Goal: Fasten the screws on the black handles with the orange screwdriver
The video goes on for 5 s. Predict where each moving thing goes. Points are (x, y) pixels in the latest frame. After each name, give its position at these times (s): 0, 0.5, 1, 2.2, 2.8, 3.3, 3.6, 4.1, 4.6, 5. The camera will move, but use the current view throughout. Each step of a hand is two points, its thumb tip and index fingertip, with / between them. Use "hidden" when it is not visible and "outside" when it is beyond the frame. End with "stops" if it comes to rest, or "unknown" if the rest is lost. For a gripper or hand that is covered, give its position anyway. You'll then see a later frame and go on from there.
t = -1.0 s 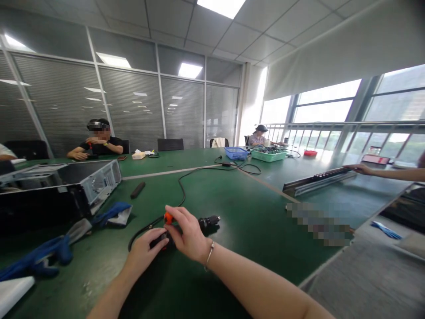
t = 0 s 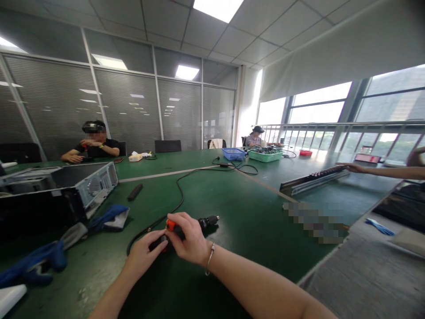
orange and black screwdriver: (173, 227) (165, 237) (165, 236) (167, 231) (167, 235) (172, 226) (179, 218) (167, 211) stops
black corded electric screwdriver body: (186, 231) (187, 230) (187, 231) (186, 232) (186, 232) (184, 238) (183, 241) (185, 239) (186, 236) (186, 234)
left hand: (166, 242)/(169, 235) (165, 242)/(167, 238) (165, 243)/(168, 237) (166, 242)/(168, 236) (164, 243)/(168, 236) (163, 249)/(167, 233) (163, 253)/(166, 236) (163, 251)/(168, 236) stops
right hand: (170, 235)/(167, 217) (164, 243)/(159, 227) (165, 240)/(158, 226) (168, 238)/(159, 220) (166, 242)/(158, 222) (171, 233)/(168, 211) (177, 225)/(180, 203) (164, 216)/(161, 197) (169, 215)/(165, 195) (170, 215)/(166, 195)

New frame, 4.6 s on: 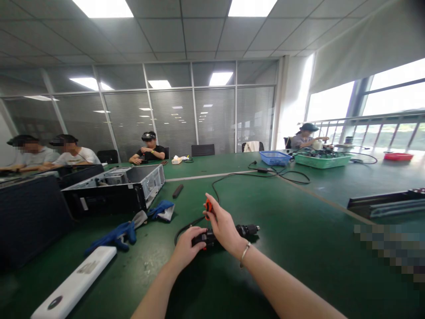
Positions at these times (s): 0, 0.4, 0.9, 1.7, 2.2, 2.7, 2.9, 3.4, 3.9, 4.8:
orange and black screwdriver: (209, 210) (208, 208) (209, 211) (203, 217) (189, 230) (189, 226) (189, 225) (186, 222) (184, 224) (217, 269)
left hand: (203, 245)/(208, 231) (203, 244)/(207, 231) (202, 247)/(206, 228) (195, 256)/(199, 239) (195, 252)/(196, 247) (197, 244)/(202, 241) (196, 244)/(199, 243) (196, 243)/(198, 244) unknown
right hand: (210, 214)/(206, 195) (210, 214)/(207, 195) (207, 217)/(205, 199) (203, 225)/(207, 205) (190, 234)/(183, 219) (193, 233)/(184, 214) (191, 232)/(183, 215) (191, 232)/(182, 212) (190, 232)/(181, 214) (220, 262)/(211, 242)

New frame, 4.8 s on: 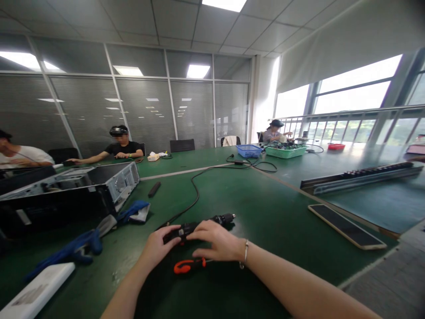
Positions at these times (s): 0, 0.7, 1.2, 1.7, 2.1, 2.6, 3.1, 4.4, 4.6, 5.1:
orange and black screwdriver: (195, 264) (198, 251) (197, 244) (198, 260) stops
black corded electric screwdriver body: (198, 229) (199, 227) (256, 195) (267, 193) (266, 193) (266, 194) (270, 197) (266, 195) (259, 196) (200, 221)
black handle cover shell: (187, 229) (195, 224) (252, 190) (263, 188) (263, 188) (264, 183) (245, 195) (188, 244) (191, 246) (194, 246)
left hand: (179, 238)/(181, 228) (176, 234)/(179, 225) (190, 253)/(198, 242) (196, 267)/(196, 261) (197, 268)/(197, 261) (198, 266)/(197, 260) (184, 235)/(184, 235) (171, 263)/(174, 239) (174, 265)/(177, 244) (178, 264)/(180, 244)
right hand: (197, 257)/(188, 239) (213, 226)/(209, 217) (258, 197)/(261, 198) (269, 196)/(272, 197) (269, 195)/(272, 197) (270, 191)/(273, 190) (253, 199)/(255, 200) (270, 200)/(273, 199) (262, 200)/(265, 200) (210, 226)/(205, 216)

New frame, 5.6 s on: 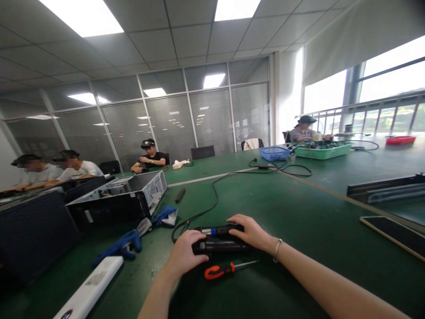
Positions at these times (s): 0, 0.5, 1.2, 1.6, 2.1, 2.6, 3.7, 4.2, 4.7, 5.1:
orange and black screwdriver: (227, 269) (227, 269) (227, 269) (227, 269) (218, 251) (218, 225) (210, 233) (213, 236) (216, 229) (219, 226)
black corded electric screwdriver body: (226, 231) (217, 232) (221, 234) (224, 236) (224, 233) (225, 234) (226, 233) (230, 232) (232, 233) (233, 237)
black handle cover shell: (220, 245) (211, 229) (217, 232) (218, 233) (213, 235) (209, 237) (205, 240) (209, 240) (213, 240) (216, 241)
left hand: (207, 260)/(207, 238) (195, 239)/(197, 225) (204, 248)/(207, 231) (204, 250)/(207, 233) (207, 246)/(207, 235) (206, 245)/(207, 235) (205, 245)/(208, 234) (207, 245)/(212, 236) (209, 247)/(216, 238) (211, 249)/(215, 232)
right hand: (231, 233)/(226, 223) (228, 236)/(220, 223) (237, 233)/(229, 225) (234, 240)/(229, 224) (219, 258)/(215, 253) (219, 233)/(214, 212) (217, 239)/(206, 222) (214, 242)/(206, 225) (217, 237)/(210, 220) (220, 232)/(216, 213)

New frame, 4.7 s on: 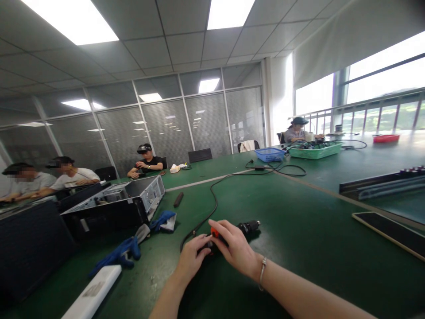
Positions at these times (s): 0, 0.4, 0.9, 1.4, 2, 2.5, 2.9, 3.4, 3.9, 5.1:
orange and black screwdriver: (215, 232) (218, 229) (222, 220) (219, 224) (209, 218) (213, 222) (212, 221) (214, 221) (208, 231) (199, 240)
black handle cover shell: (212, 244) (215, 244) (219, 242) (218, 244) (211, 244) (211, 246) (209, 245) (212, 242) hidden (228, 236)
left hand: (209, 250)/(215, 242) (211, 253)/(214, 235) (211, 252)/(216, 237) (211, 252)/(216, 237) (211, 253)/(217, 237) (211, 251)/(217, 237) (209, 253)/(210, 235) (205, 255)/(207, 239) (210, 254)/(213, 246) (204, 252)/(208, 253)
right hand: (216, 239)/(208, 223) (219, 235)/(214, 215) (223, 226)/(222, 207) (220, 231)/(215, 214) (210, 224)/(203, 208) (216, 228)/(209, 209) (215, 228)/(209, 208) (218, 228)/(212, 211) (213, 238)/(206, 220) (207, 245)/(194, 231)

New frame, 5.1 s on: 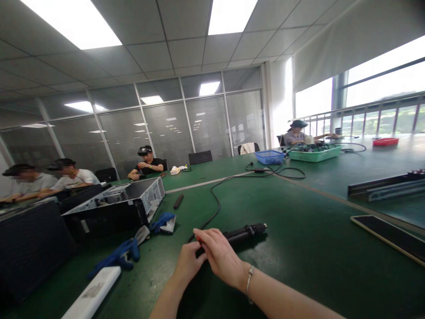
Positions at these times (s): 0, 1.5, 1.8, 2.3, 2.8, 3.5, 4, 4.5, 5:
orange and black screwdriver: (199, 241) (212, 282) (229, 285) (228, 272) (223, 258) (227, 273) stops
black corded electric screwdriver body: (231, 238) (231, 239) (232, 239) (231, 240) (254, 222) (315, 201) (314, 200) (308, 199) (317, 203)
black handle cover shell: (227, 237) (222, 240) (224, 239) (225, 238) (250, 219) (310, 197) (309, 196) (301, 194) (289, 203)
left hand: (204, 254)/(208, 254) (208, 254)/(212, 240) (208, 255)/(209, 238) (208, 254)/(209, 238) (221, 270)/(222, 258) (225, 283)/(221, 275) (227, 283)/(222, 276) (227, 282)/(224, 276) (224, 268)/(221, 269)
right hand: (206, 246)/(194, 232) (224, 290)/(200, 278) (233, 296)/(215, 278) (251, 237)/(241, 226) (267, 224)/(261, 217) (317, 204)/(326, 209) (317, 204)/(324, 208) (309, 202)/(314, 203) (300, 212)/(306, 215)

